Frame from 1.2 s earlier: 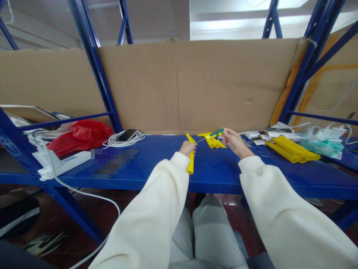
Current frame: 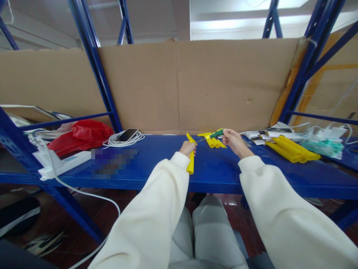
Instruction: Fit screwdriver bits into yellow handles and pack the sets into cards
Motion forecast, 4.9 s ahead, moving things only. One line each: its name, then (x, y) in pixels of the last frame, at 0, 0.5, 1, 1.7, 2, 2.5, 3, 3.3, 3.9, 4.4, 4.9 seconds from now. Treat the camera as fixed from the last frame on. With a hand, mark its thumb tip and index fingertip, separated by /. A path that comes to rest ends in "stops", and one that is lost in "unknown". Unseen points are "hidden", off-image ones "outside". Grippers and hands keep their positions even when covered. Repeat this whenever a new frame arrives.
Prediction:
green and yellow screwdriver: (213, 135) (213, 136) (213, 137) (214, 136) (214, 136) (214, 136) (215, 139) (208, 145) (205, 149) stops
yellow T-shaped plastic handle: (191, 153) (191, 154) (191, 154) (192, 154) (192, 154) (192, 153) (192, 152) (192, 153) (192, 153) (191, 151) (196, 144)
left hand: (196, 145)/(198, 144) (196, 145)/(198, 144) (197, 145)/(197, 144) (197, 145)/(197, 143) (197, 145)/(197, 144) (197, 145)/(198, 144) (195, 145)/(197, 143) (196, 144)/(198, 142) (195, 145)/(198, 143) (193, 144)/(192, 136) (198, 146)/(203, 139)
right hand: (220, 127)/(222, 132) (221, 126)/(225, 134) (220, 126)/(225, 136) (221, 127)/(223, 133) (220, 128)/(223, 134) (222, 127)/(225, 133) (222, 131)/(226, 134) (214, 141)/(216, 143) (217, 145)/(218, 148) (234, 140)/(231, 140) (240, 145)/(237, 142)

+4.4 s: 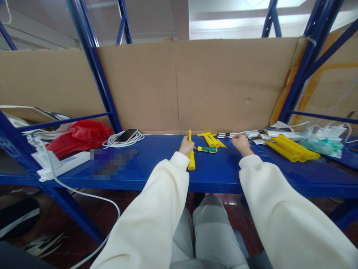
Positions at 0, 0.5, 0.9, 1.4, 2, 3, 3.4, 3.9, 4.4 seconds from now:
yellow T-shaped plastic handle: (191, 151) (196, 144) (205, 149) (206, 150) (202, 147) (202, 145) (202, 145) stops
left hand: (193, 144)/(191, 136) (197, 146)/(203, 138) (204, 153)/(211, 148) (204, 154)/(211, 148) (200, 152)/(208, 147) (200, 150)/(208, 145) (199, 149)/(206, 144) stops
right hand: (233, 139)/(231, 139) (240, 144)/(237, 141) (235, 144)/(232, 141) (233, 143)/(231, 144) (214, 140)/(214, 142) (209, 145)/(209, 146) (208, 144)/(209, 145) (207, 143)/(209, 141) (208, 142)/(209, 138)

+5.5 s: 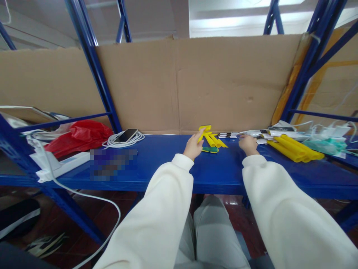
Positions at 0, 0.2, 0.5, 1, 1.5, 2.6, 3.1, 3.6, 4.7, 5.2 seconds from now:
green and yellow screwdriver: (206, 149) (206, 149) (206, 149) (206, 149) (206, 149) (206, 149) (206, 149) (209, 149) (218, 133) (218, 133)
yellow T-shaped plastic handle: (200, 138) (198, 147) (199, 149) (199, 150) (200, 151) (202, 152) (202, 152) (197, 149) stops
left hand: (202, 140)/(205, 127) (203, 141)/(201, 129) (205, 145)/(202, 133) (205, 145)/(203, 133) (207, 145)/(205, 134) (210, 147)/(209, 137) (209, 145)/(208, 135) (201, 141)/(198, 133) (198, 144)/(196, 138) (199, 144)/(198, 138)
right hand: (239, 141)/(238, 137) (244, 143)/(244, 142) (243, 144)/(244, 141) (241, 144)/(240, 141) (225, 138)/(222, 139) (211, 136)/(212, 138) (210, 136)/(212, 135) (209, 153)/(211, 150) (223, 124)/(225, 130) (223, 124)/(226, 130)

